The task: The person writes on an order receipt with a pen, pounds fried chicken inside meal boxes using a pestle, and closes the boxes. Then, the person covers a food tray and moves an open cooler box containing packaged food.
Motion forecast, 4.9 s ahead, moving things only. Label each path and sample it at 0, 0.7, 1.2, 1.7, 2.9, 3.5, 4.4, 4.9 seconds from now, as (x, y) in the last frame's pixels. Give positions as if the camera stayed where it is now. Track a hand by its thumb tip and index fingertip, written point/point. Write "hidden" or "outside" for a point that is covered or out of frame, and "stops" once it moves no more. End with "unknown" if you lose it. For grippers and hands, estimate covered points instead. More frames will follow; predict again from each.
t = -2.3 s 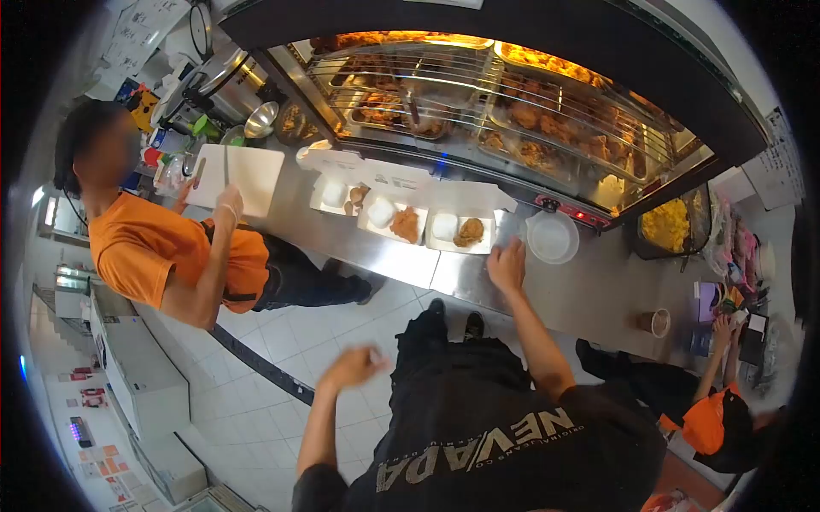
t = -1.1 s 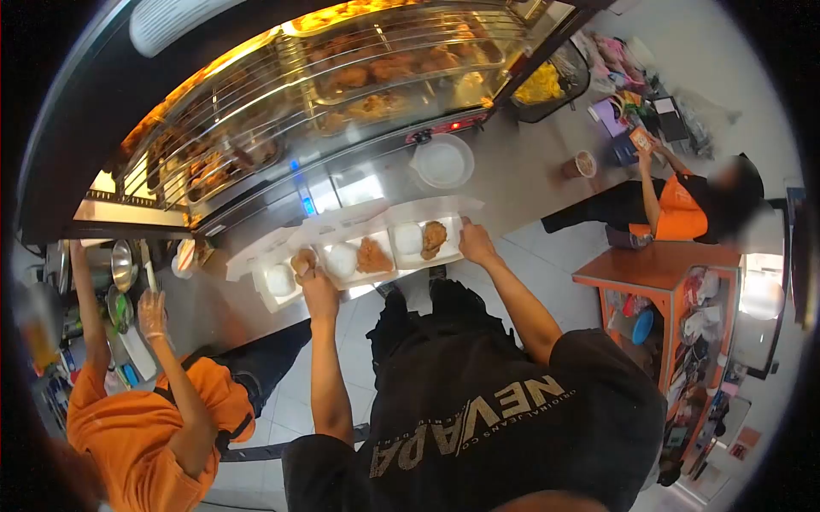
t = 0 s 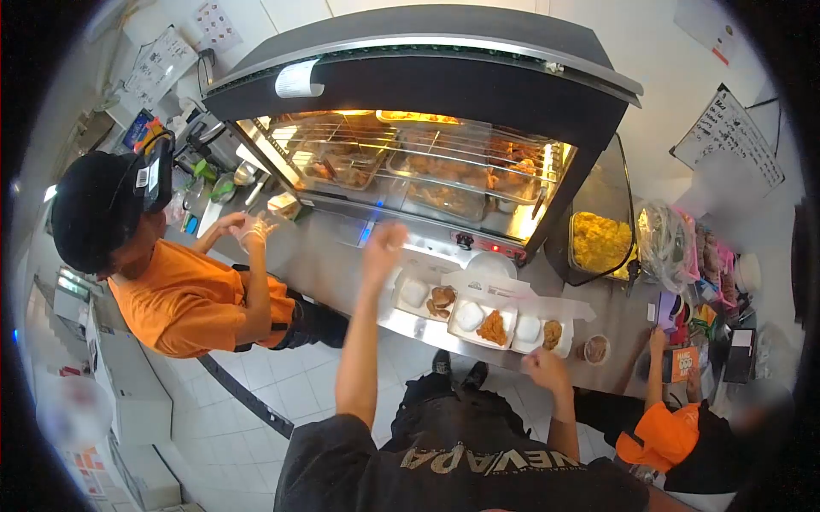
white order receipt: (297, 81) (476, 261) (533, 304) (616, 305) (654, 296) (663, 287) (654, 297) (664, 293)
plastic cup of brown drink: (594, 349) (594, 349) (594, 349) (600, 345) (648, 343) stops
left hand: (402, 236)/(398, 235) (467, 263)/(460, 233) (522, 318)/(529, 277) (611, 322)/(615, 279) (653, 313)/(657, 273) (666, 308)/(667, 268) (653, 320)/(657, 276) (663, 313)/(666, 271)
right hand: (528, 362)/(534, 355) (503, 318)/(503, 309) (545, 319)/(546, 305) (595, 360)/(609, 330) (669, 302)/(664, 294) (679, 299)/(676, 289) (676, 314)/(674, 304) (717, 310)/(714, 313)

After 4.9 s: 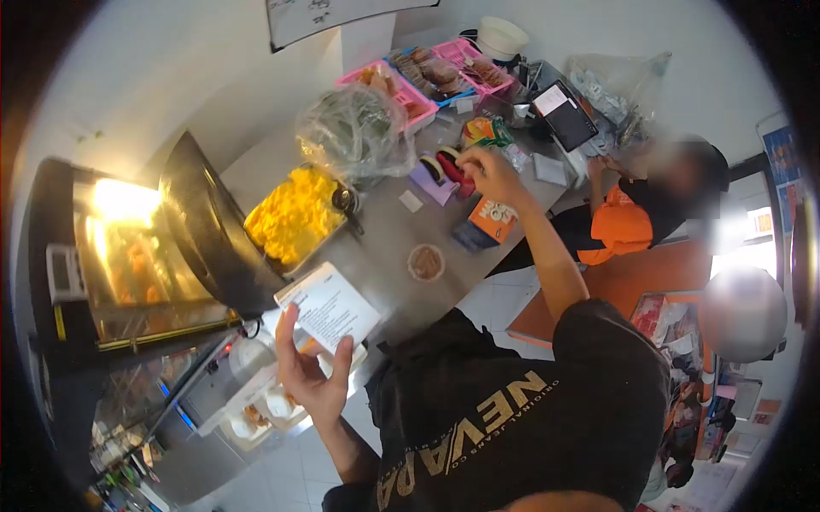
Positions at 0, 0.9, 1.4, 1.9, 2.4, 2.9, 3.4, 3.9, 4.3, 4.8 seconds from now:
white order receipt: (328, 308) (408, 177) (401, 191) (396, 214) (391, 287) (305, 422) (295, 471) (275, 483) (296, 483) (278, 491)
red and orange sauce packets: hidden hidden (423, 60) (404, 105) (417, 72) (420, 268) (385, 401) (383, 383) (381, 375) (371, 375)
left hand: (345, 339)/(290, 307) (425, 186)/(382, 174) (419, 199)/(372, 191) (418, 224)/(368, 219) (413, 306)/(364, 294) (332, 444)/(275, 422) (319, 484)/(264, 468) (291, 489)/(253, 488) (310, 489)/(275, 488) (305, 500)/(252, 498)
right hand: (464, 164)/(463, 168) (472, 58)/(471, 57) (433, 61)/(428, 60) (417, 108)/(418, 109) (421, 66)/(418, 63) (434, 255)/(438, 249) (391, 400)/(398, 393) (390, 382)/(397, 376) (386, 372)/(394, 366) (374, 372)/(383, 365)

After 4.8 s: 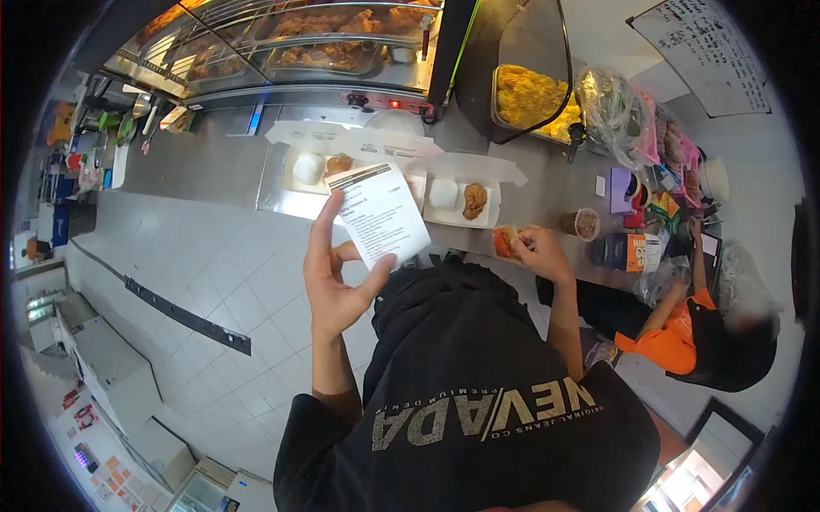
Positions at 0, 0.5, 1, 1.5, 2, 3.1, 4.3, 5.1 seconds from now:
white order receipt: (381, 216) (412, 209) (409, 210) (345, 200) (330, 208) (337, 238) (278, 249) (302, 234)
red and orange sauce packets: (505, 242) (505, 234) (501, 235) (494, 232) (479, 212) (402, 212) (397, 195) (383, 186)
left hand: (387, 258)/(337, 192) (419, 257)/(370, 181) (413, 253)/(368, 180) (354, 233)/(304, 179) (339, 238)/(297, 188) (348, 278)/(292, 219) (305, 288)/(240, 238) (324, 276)/(266, 219)
right hand: (515, 241)/(520, 245) (516, 235)/(517, 238) (511, 234)/(515, 237) (504, 230)/(509, 236) (491, 219)/(493, 221) (410, 226)/(411, 217) (387, 208)/(383, 201) (388, 219)/(386, 211)

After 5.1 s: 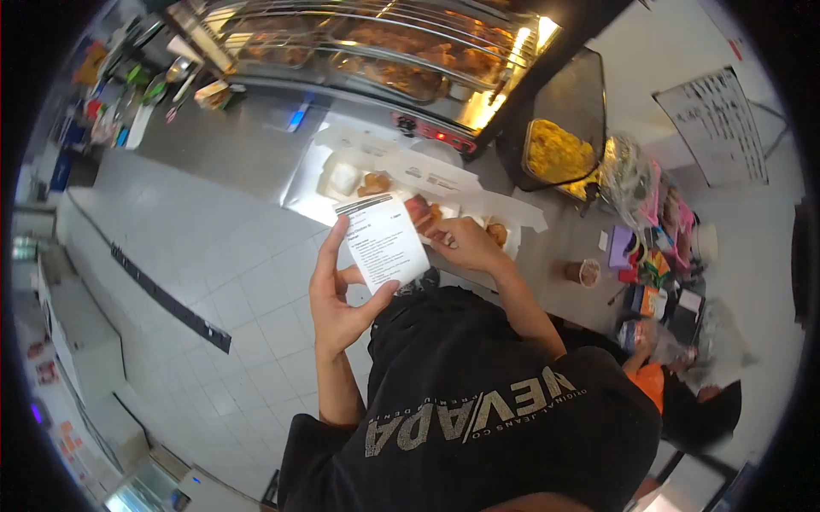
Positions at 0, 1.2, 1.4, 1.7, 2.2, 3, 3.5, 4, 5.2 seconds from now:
white order receipt: (383, 241) (581, 228) (581, 228) (580, 230) (438, 278) (402, 287) (499, 267) (560, 262) (549, 265)
dark sauce packet: hidden (667, 222) (667, 221) (686, 216) (490, 246) hidden hidden hidden hidden
left hand: (397, 285)/(347, 218) (587, 249)/(573, 205) (586, 248)/(574, 204) (587, 251)/(567, 207) (444, 306)/(416, 257) (406, 326)/(368, 258) (493, 308)/(477, 234) (550, 305)/(544, 233) (537, 302)/(531, 231)
right hand: (435, 244)/(433, 236) (671, 227)/(671, 226) (673, 224)/(674, 226) (691, 218)/(689, 216) (508, 233)/(503, 234) (430, 304)/(427, 295) (518, 287)/(515, 281) (575, 282)/(570, 276) (565, 286)/(564, 279)

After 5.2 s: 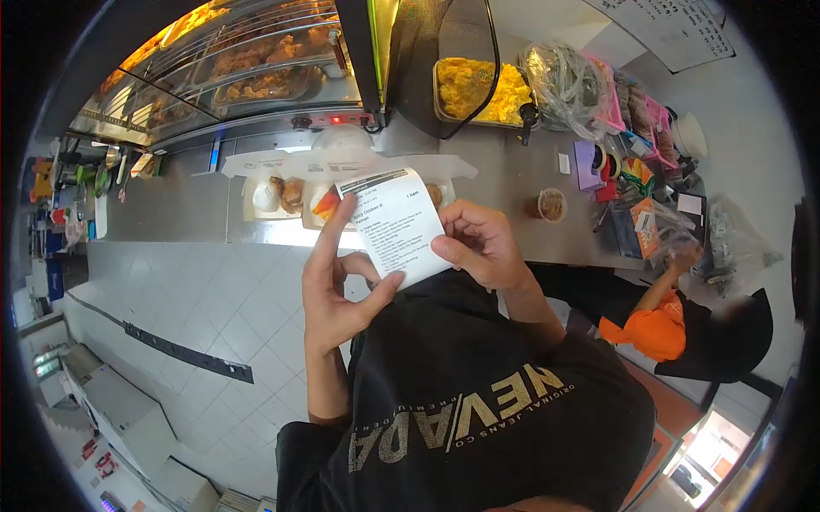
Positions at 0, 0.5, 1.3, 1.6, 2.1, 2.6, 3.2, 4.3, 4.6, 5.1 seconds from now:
white order receipt: (396, 227) (386, 219) (436, 185) (485, 176) (510, 170) (511, 167) (519, 167) (527, 162) (522, 164) (532, 166)
left hand: (396, 276)/(349, 197) (381, 273)/(342, 189) (432, 233)/(393, 153) (481, 221)/(447, 145) (484, 183)/(476, 135) (492, 177)/(481, 136) (498, 180)/(489, 132) (510, 188)/(504, 132) (507, 192)/(500, 135) (514, 185)/(507, 128)
right hand: (433, 245)/(432, 237) (422, 238)/(423, 233) (470, 199)/(465, 191) (517, 192)/(510, 185) (536, 187)/(529, 182) (536, 186)/(531, 181) (542, 185)/(538, 181) (549, 185)/(546, 182) (545, 186)/(543, 183) (551, 187)/(551, 185)

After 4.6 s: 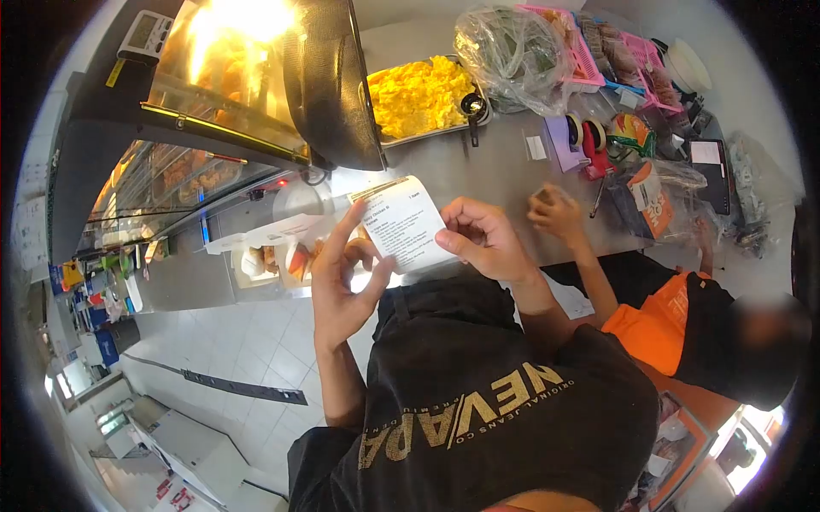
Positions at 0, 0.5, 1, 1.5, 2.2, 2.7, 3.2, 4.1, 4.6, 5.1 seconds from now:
white order receipt: (401, 224) (402, 231) (399, 234) (403, 233) (404, 230) (405, 229) (407, 230) (477, 236) stops
pen: (598, 197) (598, 197) (598, 197) (598, 197) (598, 197) (598, 197) (598, 197) (598, 197) (598, 197) (563, 217)
left hand: (389, 264)/(362, 204) (381, 264)/(353, 205) (381, 271)/(348, 209) (386, 273)/(352, 208) (385, 272)/(354, 206) (387, 269)/(359, 204) (390, 267)/(362, 201) (466, 267)/(466, 240) (471, 250)/(474, 225) (467, 252)/(458, 221)
right hand: (439, 240)/(439, 234) (439, 245)/(443, 239) (439, 249)/(438, 242) (442, 250)/(445, 244) (442, 245)/(442, 239) (444, 244)/(443, 237) (446, 243)/(447, 237) (491, 237)/(496, 235) (557, 213)/(561, 214) (555, 219)/(561, 211)

